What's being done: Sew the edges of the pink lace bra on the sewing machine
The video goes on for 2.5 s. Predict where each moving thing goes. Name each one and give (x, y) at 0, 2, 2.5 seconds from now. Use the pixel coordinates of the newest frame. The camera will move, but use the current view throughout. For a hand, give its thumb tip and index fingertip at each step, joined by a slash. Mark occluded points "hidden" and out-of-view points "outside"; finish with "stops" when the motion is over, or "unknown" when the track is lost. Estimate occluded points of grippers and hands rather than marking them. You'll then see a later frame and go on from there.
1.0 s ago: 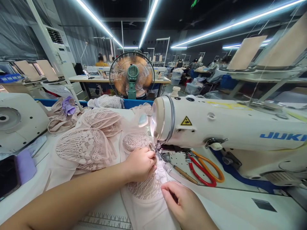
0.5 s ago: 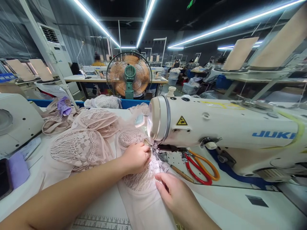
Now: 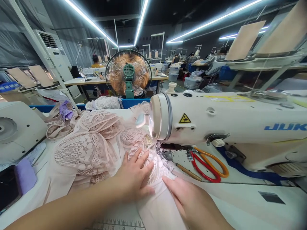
pink lace bra: (146, 163) (145, 146) (143, 141)
left hand: (155, 193)/(154, 164) (160, 206)/(164, 191) (156, 185)/(160, 183)

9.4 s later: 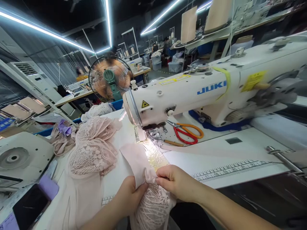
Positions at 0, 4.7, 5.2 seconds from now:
pink lace bra: (150, 195) (149, 162) (147, 159)
left hand: (151, 182)/(153, 187) (151, 155)/(148, 150) (151, 149)/(144, 147)

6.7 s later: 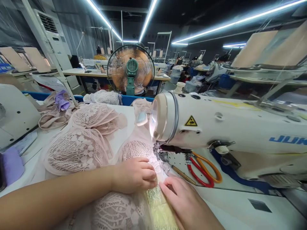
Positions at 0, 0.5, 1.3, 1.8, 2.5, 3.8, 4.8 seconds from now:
pink lace bra: (130, 182) (128, 172) (132, 167) (136, 170) (139, 175) (142, 162) (144, 160)
left hand: (154, 186)/(154, 189) (152, 169)/(154, 170) (147, 149)/(148, 152) (147, 157)/(146, 158) (141, 168)/(146, 162) (141, 145)/(146, 144) (139, 162)/(145, 156)
right hand: (171, 199)/(161, 194) (165, 182)/(157, 177) (164, 185)/(156, 171) unknown

